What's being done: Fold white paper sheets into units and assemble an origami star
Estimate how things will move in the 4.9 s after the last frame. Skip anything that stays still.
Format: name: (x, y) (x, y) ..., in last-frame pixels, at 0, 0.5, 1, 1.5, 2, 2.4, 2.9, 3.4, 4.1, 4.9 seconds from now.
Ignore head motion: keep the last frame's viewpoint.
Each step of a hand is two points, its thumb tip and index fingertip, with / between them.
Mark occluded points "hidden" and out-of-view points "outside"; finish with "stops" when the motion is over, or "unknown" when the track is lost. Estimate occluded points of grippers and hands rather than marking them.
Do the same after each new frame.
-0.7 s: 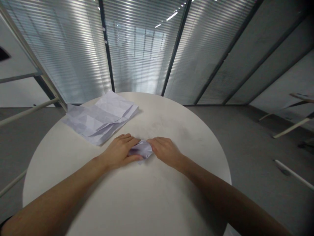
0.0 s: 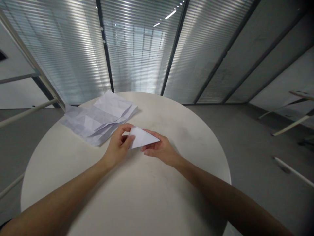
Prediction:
small folded white paper boat: (142, 138) (146, 140) (144, 139) (146, 145) (142, 149) (141, 149) (142, 150) (142, 149) (142, 143) (142, 145)
left hand: (134, 136)/(133, 128) (147, 155)/(143, 134) (140, 150)/(143, 132) (136, 147)/(147, 134) (136, 143)/(138, 141) (133, 153)/(136, 151) (135, 146)/(130, 150) (136, 145)/(139, 139) (136, 140)/(137, 139) (138, 148)/(136, 150)
right hand: (144, 154)/(142, 133) (147, 142)/(145, 133) (145, 147)/(141, 136) (149, 145)/(141, 135) (150, 144)/(145, 142) (153, 151)/(147, 150) (147, 146)/(151, 149) (147, 145)/(145, 139) (149, 140)/(149, 142) (148, 146)/(147, 143)

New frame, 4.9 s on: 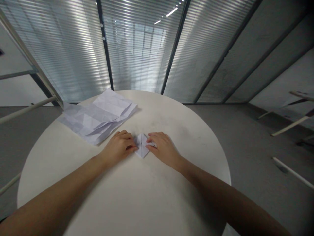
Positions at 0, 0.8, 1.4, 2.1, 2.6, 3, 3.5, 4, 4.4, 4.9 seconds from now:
left hand: (138, 148)/(135, 149) (134, 154)/(134, 153) (138, 151)/(136, 150) (142, 154)/(146, 141) (144, 156)/(149, 135) (146, 156)/(146, 132) (142, 151)/(149, 136) (136, 147)/(139, 148) (138, 152)/(138, 152) (138, 145)/(134, 149)
right hand: (148, 146)/(147, 143) (146, 157)/(147, 152) (147, 150)/(145, 151) (150, 143)/(147, 142) (143, 151)/(145, 143) (142, 150)/(144, 140) (147, 147)/(144, 142) (145, 147)/(142, 148) (145, 154)/(145, 152) (147, 145)/(150, 149)

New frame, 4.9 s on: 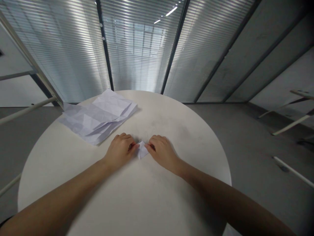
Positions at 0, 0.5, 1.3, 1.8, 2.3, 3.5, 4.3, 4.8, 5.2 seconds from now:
small folded white paper boat: (142, 149) (142, 148) (142, 147) (141, 149) (139, 147) (140, 142) (141, 145) (141, 147) (143, 149)
left hand: (138, 145)/(133, 149) (138, 144)/(139, 140) (142, 148)/(137, 149) (138, 145)/(138, 146) (140, 145)/(138, 146) (136, 146)/(138, 146) (138, 147)/(136, 148) (135, 144)/(138, 147) (136, 152)/(138, 153)
right hand: (147, 145)/(150, 149) (146, 144)/(149, 147) (145, 143)/(150, 146) (145, 147)/(146, 144) (143, 146)/(144, 149) (144, 146)/(141, 150) (145, 145)/(144, 143) (147, 144)/(146, 147) (150, 152)/(144, 152)

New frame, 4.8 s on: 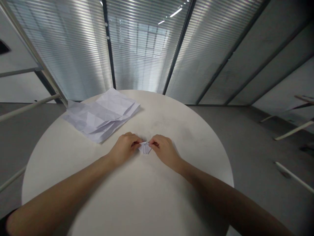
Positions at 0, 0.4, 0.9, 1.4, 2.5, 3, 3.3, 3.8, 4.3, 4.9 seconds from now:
small folded white paper boat: (145, 147) (146, 149) (146, 148) (145, 144) (144, 142) (143, 134) (144, 131) (143, 138) (142, 135) (147, 139)
left hand: (139, 144)/(142, 146) (140, 151)/(141, 153) (140, 151)/(138, 152) (141, 146)/(143, 144) (143, 142)/(142, 144) (132, 129)/(129, 130) (130, 126)/(127, 128) (142, 145)/(139, 125) (140, 136)/(131, 132) (144, 141)/(138, 137)
right hand: (151, 144)/(150, 147) (154, 151)/(148, 151) (149, 152)/(148, 152) (147, 146)/(146, 147) (147, 143)/(150, 144) (157, 133)/(158, 134) (161, 130)/(163, 131) (156, 134)/(158, 135) (158, 131)/(160, 133) (150, 141)/(153, 142)

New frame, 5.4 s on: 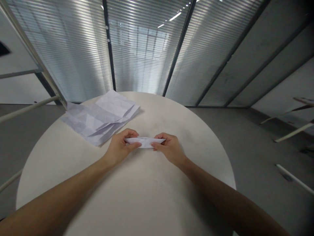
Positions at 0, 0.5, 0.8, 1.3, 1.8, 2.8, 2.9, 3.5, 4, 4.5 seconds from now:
small folded white paper boat: (145, 142) (145, 140) (144, 139) (144, 137) (167, 128) (169, 127) (169, 127) (169, 128) (170, 128) (172, 129)
creased white paper sheet: (101, 116) (101, 116) (101, 116) (101, 116) (101, 116) (101, 116) (99, 112) (98, 112) (97, 104) (127, 148)
left hand: (141, 144)/(137, 137) (139, 143)/(136, 139) (139, 144)/(136, 137) (137, 142)/(135, 134) (134, 138)/(132, 134) (106, 127)/(99, 117) (106, 128)/(100, 118) (93, 125)/(95, 123) (77, 108)/(80, 100) (162, 184)/(172, 171)
right hand: (152, 143)/(154, 142) (152, 144)/(154, 141) (153, 143)/(154, 142) (156, 139)/(155, 139) (174, 129)/(173, 130) (172, 129)/(174, 128) (171, 130)/(174, 128) (174, 133)/(173, 129) (173, 131)/(173, 125) (161, 159)/(151, 141)

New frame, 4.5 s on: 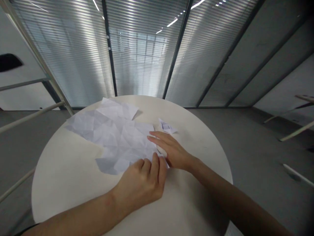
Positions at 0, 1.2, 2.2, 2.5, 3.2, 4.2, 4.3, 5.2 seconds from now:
creased white paper sheet: (129, 144) (149, 142) (152, 155) (149, 159) (150, 152) (146, 138) (146, 137) (142, 142)
left hand: (159, 173)/(167, 163) (126, 151)/(125, 140) (145, 167)/(145, 142) unknown
right hand: (159, 154)/(149, 138) (167, 149)/(166, 140) (155, 176)/(148, 156) (155, 173)/(147, 149) (159, 171)/(155, 155) (158, 144)/(157, 139) (156, 144)/(157, 131) (154, 149)/(146, 141)

